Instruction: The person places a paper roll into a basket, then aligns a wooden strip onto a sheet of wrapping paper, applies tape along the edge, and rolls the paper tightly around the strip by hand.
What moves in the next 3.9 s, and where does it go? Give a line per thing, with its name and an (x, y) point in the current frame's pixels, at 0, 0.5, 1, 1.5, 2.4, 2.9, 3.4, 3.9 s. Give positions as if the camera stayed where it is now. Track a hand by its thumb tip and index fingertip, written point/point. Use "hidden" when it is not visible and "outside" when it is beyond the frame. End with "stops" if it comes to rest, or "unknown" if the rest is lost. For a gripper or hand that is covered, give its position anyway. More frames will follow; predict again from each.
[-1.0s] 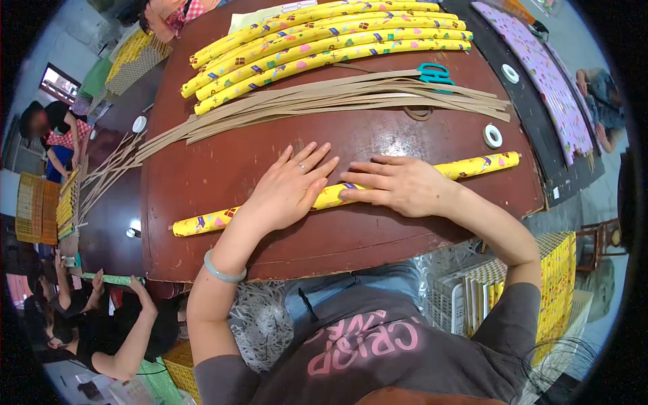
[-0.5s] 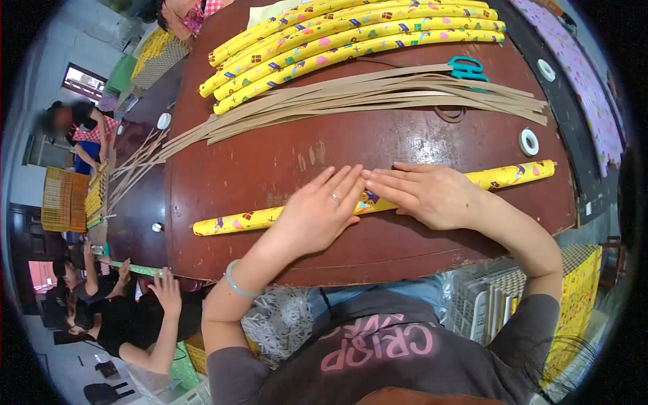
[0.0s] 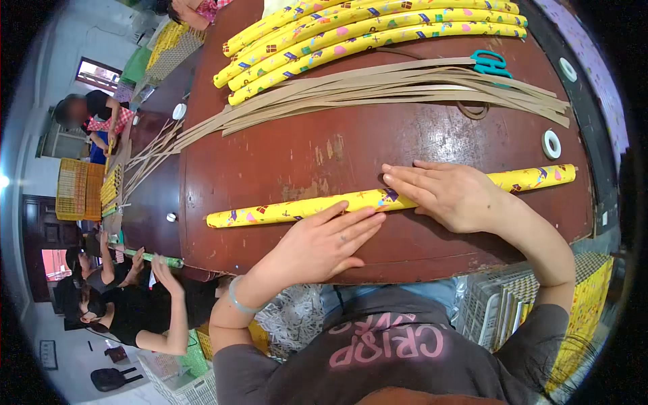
yellow patterned paper roll: (395, 198) (387, 200) (372, 201) (363, 202) (352, 204) (350, 204) (354, 205) (365, 205)
left hand: (358, 266)/(378, 226) (350, 233)/(365, 195) (307, 249)/(303, 212) (283, 254)/(292, 233) (267, 251)/(240, 223) (268, 230)/(243, 201) (235, 232)/(204, 213) (293, 257)/(278, 221)

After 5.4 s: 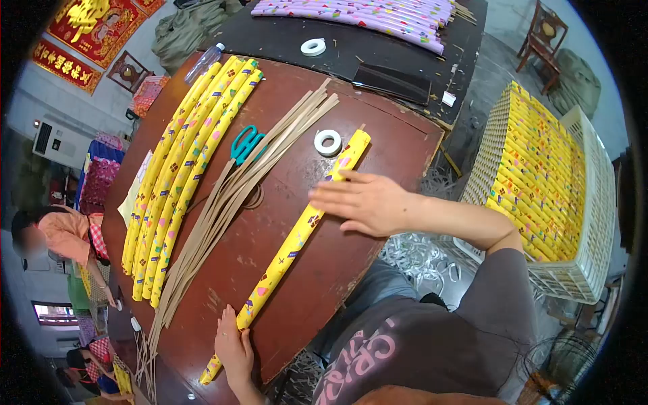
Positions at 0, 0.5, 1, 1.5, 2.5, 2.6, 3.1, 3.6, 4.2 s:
yellow patterned paper roll: (292, 246) (293, 245) (272, 269) (269, 277) (275, 268) (277, 267) (210, 215) (167, 152) (202, 125)
left hand: (246, 331)/(230, 310) (246, 330)/(230, 309) (241, 329)/(229, 306) (242, 328)/(228, 306) (248, 328)/(229, 308) (248, 328)/(229, 308) (191, 305)/(177, 291) (144, 207)/(136, 197) (188, 150)/(176, 128)
right hand: (342, 232)/(314, 204) (383, 150)/(372, 117) (355, 171)/(339, 142) (315, 268)/(279, 256) (334, 213)/(313, 209) (338, 214)/(319, 213) (402, 201)/(395, 194) (449, 205)/(444, 196) (504, 208)/(505, 197)

